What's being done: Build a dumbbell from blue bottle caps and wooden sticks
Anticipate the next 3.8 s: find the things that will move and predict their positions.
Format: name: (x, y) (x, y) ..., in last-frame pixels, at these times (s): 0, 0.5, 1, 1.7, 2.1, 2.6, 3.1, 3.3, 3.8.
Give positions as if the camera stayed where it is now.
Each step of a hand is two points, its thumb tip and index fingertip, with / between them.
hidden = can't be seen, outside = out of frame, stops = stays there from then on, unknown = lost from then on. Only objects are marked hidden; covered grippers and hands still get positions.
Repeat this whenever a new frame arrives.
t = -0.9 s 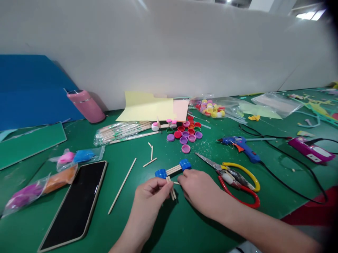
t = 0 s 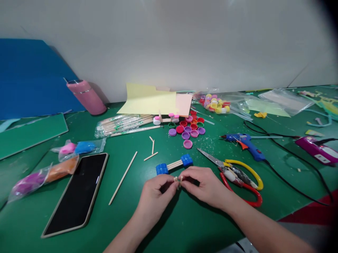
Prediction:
right hand: (183, 183)/(179, 185) (183, 185)/(178, 187) (182, 187)/(173, 182) (182, 187)/(172, 181) (182, 189)/(170, 179) (183, 185)/(175, 177) (180, 190)/(185, 198) (180, 190)/(183, 199) (182, 187)/(180, 190)

